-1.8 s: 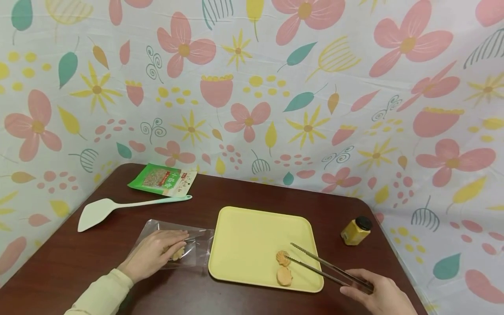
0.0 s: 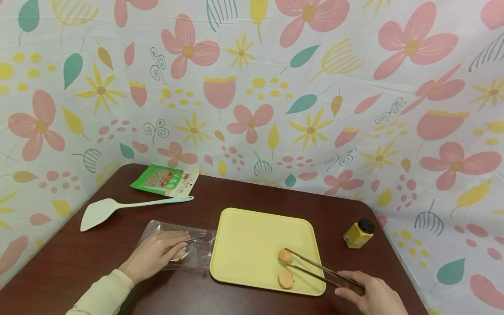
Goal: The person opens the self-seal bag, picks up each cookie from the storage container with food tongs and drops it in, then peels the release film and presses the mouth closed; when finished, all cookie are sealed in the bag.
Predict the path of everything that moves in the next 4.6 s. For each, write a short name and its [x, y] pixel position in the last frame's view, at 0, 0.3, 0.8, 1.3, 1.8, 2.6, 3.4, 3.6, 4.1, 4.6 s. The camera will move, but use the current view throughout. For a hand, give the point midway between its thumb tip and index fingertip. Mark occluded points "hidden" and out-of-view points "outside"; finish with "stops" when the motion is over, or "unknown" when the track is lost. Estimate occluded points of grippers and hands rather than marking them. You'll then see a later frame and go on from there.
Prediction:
metal food tongs: [324, 273] [324, 272] [321, 266] [317, 259] [298, 257] [273, 256] [251, 255] [247, 254] [238, 253] [231, 251]
round golden cookie: [285, 256] [284, 255] [282, 249] [277, 241] [259, 244] [235, 248] [214, 251] [210, 251] [202, 251] [195, 251]
right hand: [344, 284] [343, 282] [340, 276] [336, 268] [318, 266] [294, 262] [272, 260] [269, 259] [260, 257] [253, 255]

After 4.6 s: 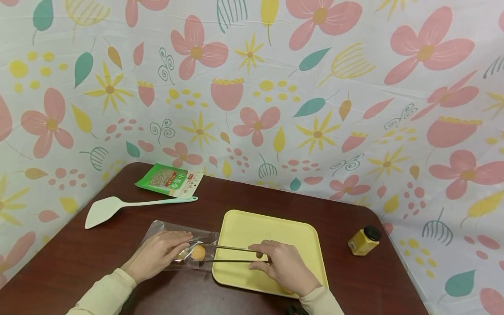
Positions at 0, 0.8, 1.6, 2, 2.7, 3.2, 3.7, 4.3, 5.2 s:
metal food tongs: [234, 255] [226, 253] [219, 253] [215, 252] [212, 250] [214, 252] [226, 254] [250, 255] [299, 269]
round golden cookie: [198, 253] [189, 253] [183, 254] [181, 254] hidden hidden hidden hidden hidden
right hand: [257, 259] [247, 257] [240, 256] [238, 254] [233, 253] [236, 255] [247, 257] [269, 261] [322, 278]

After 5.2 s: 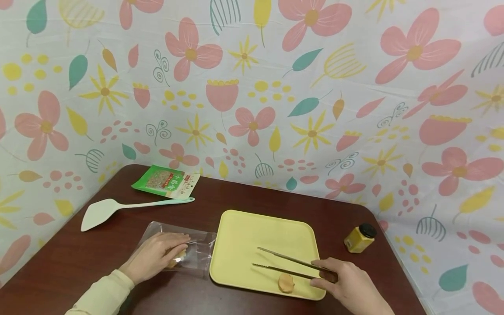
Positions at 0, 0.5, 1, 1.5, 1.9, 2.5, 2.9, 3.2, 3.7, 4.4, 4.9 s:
metal food tongs: [295, 267] [314, 281] [318, 286] [317, 284] [320, 282] [323, 273] [329, 284] [330, 287] [333, 294] [333, 287] [309, 271]
round golden cookie: [286, 283] [286, 283] [286, 283] [286, 283] [286, 283] [286, 283] [286, 283] [286, 283] [291, 280] [291, 271] [268, 259]
right hand: [317, 275] [336, 289] [342, 294] [341, 293] [343, 291] [344, 285] [351, 290] [357, 296] [360, 303] [358, 294] [329, 277]

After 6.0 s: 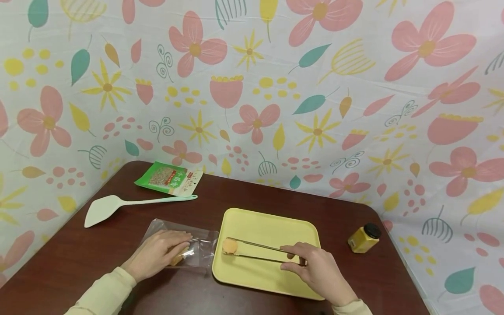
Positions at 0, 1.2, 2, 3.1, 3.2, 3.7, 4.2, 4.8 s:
metal food tongs: [267, 253] [243, 251] [229, 249] [217, 248] [216, 247] [213, 247] [211, 247] [220, 249]
round golden cookie: [229, 246] [206, 248] [192, 248] [184, 250] [184, 250] hidden hidden hidden
right hand: [288, 260] [264, 255] [250, 252] [238, 250] [238, 250] [234, 250] [231, 249] [239, 252]

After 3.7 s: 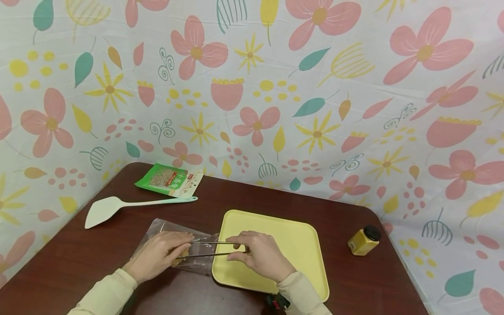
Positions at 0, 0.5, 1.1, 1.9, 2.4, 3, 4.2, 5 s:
metal food tongs: [213, 249] [211, 248] [220, 250] [269, 252] [313, 241] [349, 264] [346, 275] [354, 282]
left hand: [200, 243] [200, 242] [200, 243] [200, 243] [198, 240] [194, 237] [180, 234] [176, 229]
right hand: [234, 251] [231, 251] [239, 253] [290, 258] [333, 256] [365, 281] [366, 300] [376, 311]

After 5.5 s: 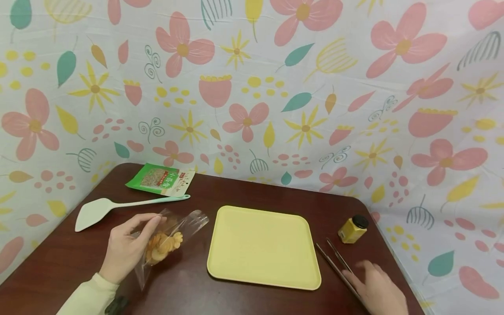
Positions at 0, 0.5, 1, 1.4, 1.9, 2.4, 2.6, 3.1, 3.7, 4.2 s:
clear self-seal bag: [167, 241] [175, 240] [167, 245] [168, 238] [174, 222] [175, 228] [176, 227] [173, 231] [168, 231] [168, 229]
left hand: [168, 219] [177, 216] [173, 221] [166, 224] [162, 220] [177, 219] [175, 218] [166, 219] [162, 216] [150, 214]

